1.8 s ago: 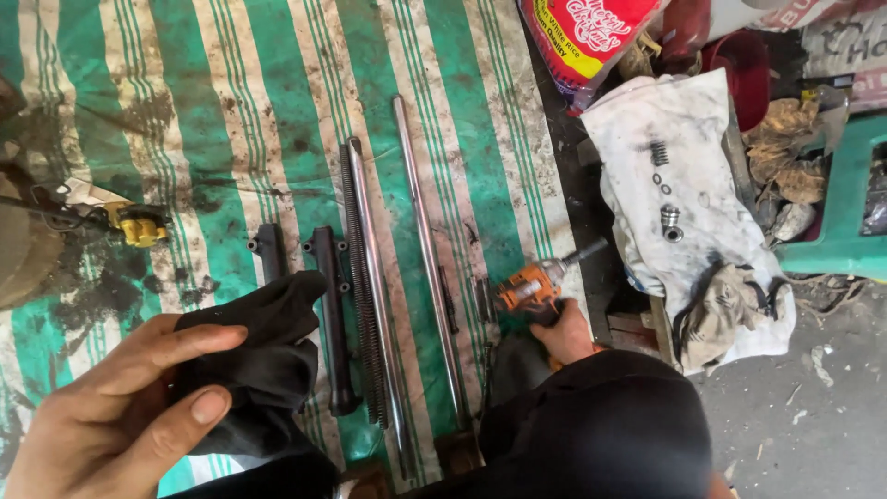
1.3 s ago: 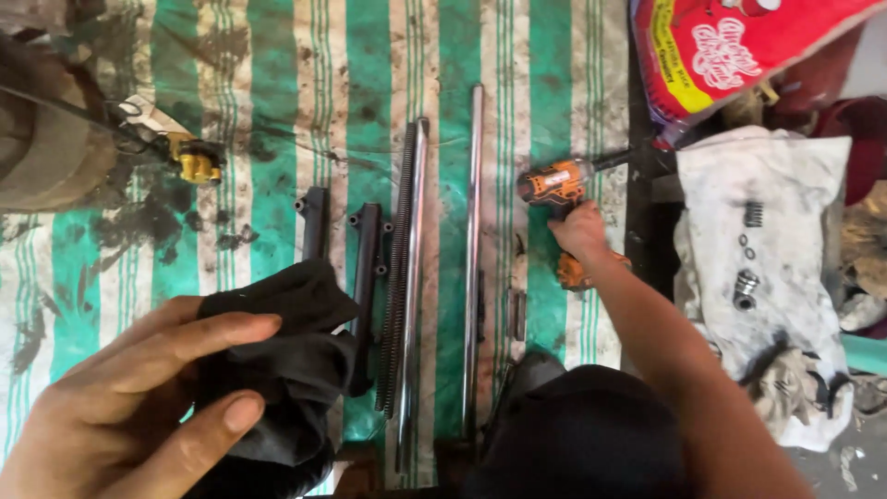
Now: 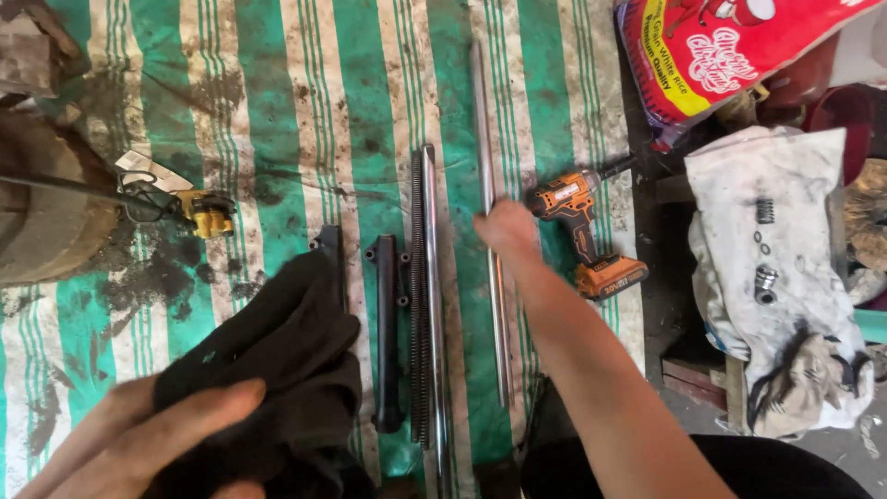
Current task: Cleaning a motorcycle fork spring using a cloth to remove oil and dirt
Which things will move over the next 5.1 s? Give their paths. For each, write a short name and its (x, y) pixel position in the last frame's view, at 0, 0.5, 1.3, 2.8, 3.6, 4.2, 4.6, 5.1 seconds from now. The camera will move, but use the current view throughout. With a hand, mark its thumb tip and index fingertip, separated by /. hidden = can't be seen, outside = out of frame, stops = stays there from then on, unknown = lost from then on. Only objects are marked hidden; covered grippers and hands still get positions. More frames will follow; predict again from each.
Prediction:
black cloth: (277, 381) (269, 383) (204, 489) (215, 424) (166, 458) (177, 449) (145, 461) outside
chrome fork tube: (489, 225) (486, 150) stops
chrome fork tube: (435, 316) (435, 316) (436, 318) (446, 140) stops
pair of long fork springs: (419, 298) (419, 298) (419, 298) (420, 298) (421, 292) (426, 210) (422, 163) (422, 163)
left hand: (224, 482)/(249, 395) (221, 463)/(235, 404) outside/(170, 436) (202, 492)/(194, 394) outside/(176, 411) outside/(183, 411) outside/(99, 412) outside
right hand: (476, 218)/(493, 225) (469, 183)/(489, 183) (426, 319)/(443, 314) (405, 272)/(430, 276) (408, 282)/(433, 277) (409, 192)/(439, 198) (413, 270)/(430, 284) (377, 321)/(400, 318)

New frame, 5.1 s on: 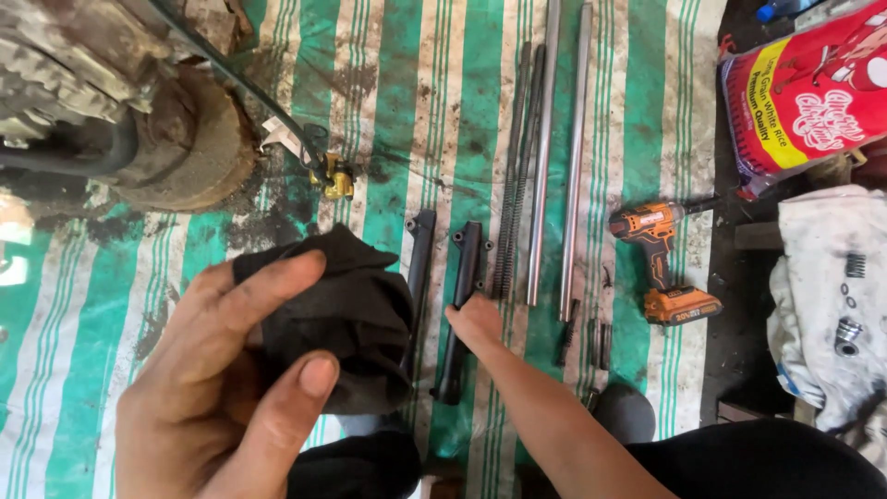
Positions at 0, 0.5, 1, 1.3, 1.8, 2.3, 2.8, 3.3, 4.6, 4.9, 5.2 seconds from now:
black cloth: (340, 322) (285, 335) (245, 357) (258, 358) (362, 319) (443, 262) (465, 244) (480, 241) (472, 253) (489, 250) (456, 249)
black fork lower leg: (460, 312) (477, 171) stops
black fork lower leg: (417, 284) (417, 284) (404, 291) (403, 178) (483, 172) stops
short dark metal tool bit: (567, 333) (567, 333) (567, 333) (567, 333) (567, 333) (570, 328) (598, 246) (601, 189) stops
left hand: (319, 366)/(297, 270) (260, 394)/(239, 309) (215, 434)/(188, 332) (230, 428)/(204, 324) (313, 356)/(289, 243) (416, 265)/(395, 173) (443, 248)/(422, 162) (451, 250)/(438, 161) (453, 252)/(437, 171) (467, 256)/(448, 168) (433, 238)/(426, 171)
right hand: (448, 305)/(467, 308) (444, 196)/(484, 206) (405, 285)/(421, 292) (413, 190)/(438, 211) (605, 282)/(607, 283) (555, 331)/(571, 341) (588, 263)/(598, 274) (623, 326)/(625, 328) (605, 300)/(621, 297) (586, 376)/(590, 368) (585, 385)/(592, 375)

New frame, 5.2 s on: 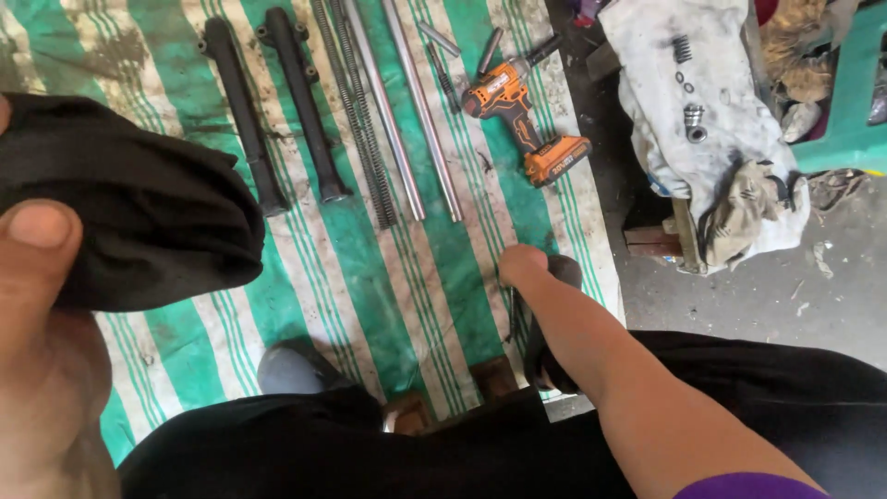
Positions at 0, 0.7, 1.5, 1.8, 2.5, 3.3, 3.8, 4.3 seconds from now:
black cloth: (139, 208) (146, 211) (152, 296) (168, 322) outside (285, 20) (381, 17) (410, 39)
thin black hex key: (510, 305) (491, 202) (417, 76) stops
left hand: (47, 209)/(28, 129) (87, 212)/(17, 119) (52, 272)/outside (20, 274)/outside outside (280, 3)/outside outside (388, 1)/outside
right hand: (505, 275)/(511, 262) (488, 181)/(499, 175) (410, 298)/(425, 269) (445, 352)/(443, 330) (435, 280)/(438, 262) (447, 185)/(439, 159) (385, 46)/(366, 25) outside

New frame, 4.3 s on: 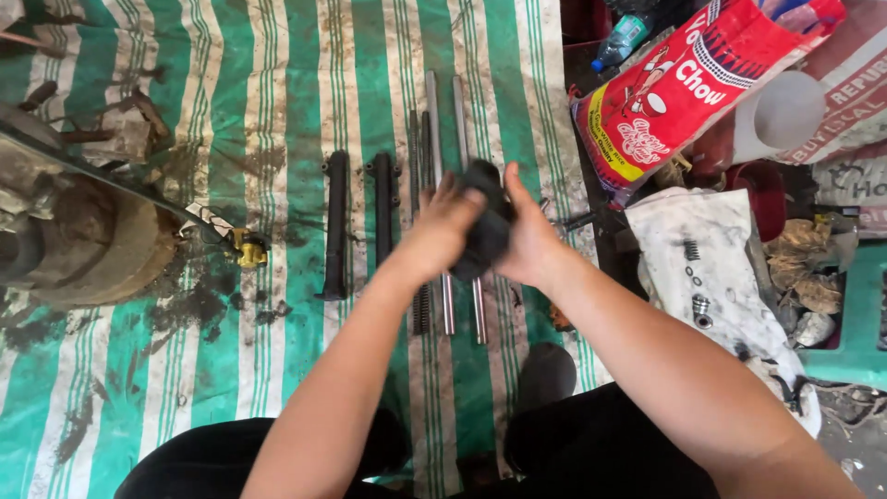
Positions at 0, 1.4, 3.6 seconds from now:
orange cordless impact driver: (559, 284) (559, 284) (235, 392)
black cloth: (480, 219) (633, 169) (630, 205)
left hand: (470, 196)/(462, 175) (477, 232)/(470, 237) (276, 400)/(258, 406)
right hand: (506, 165)/(465, 188) (623, 184)/(625, 158) (612, 215)/(613, 175)

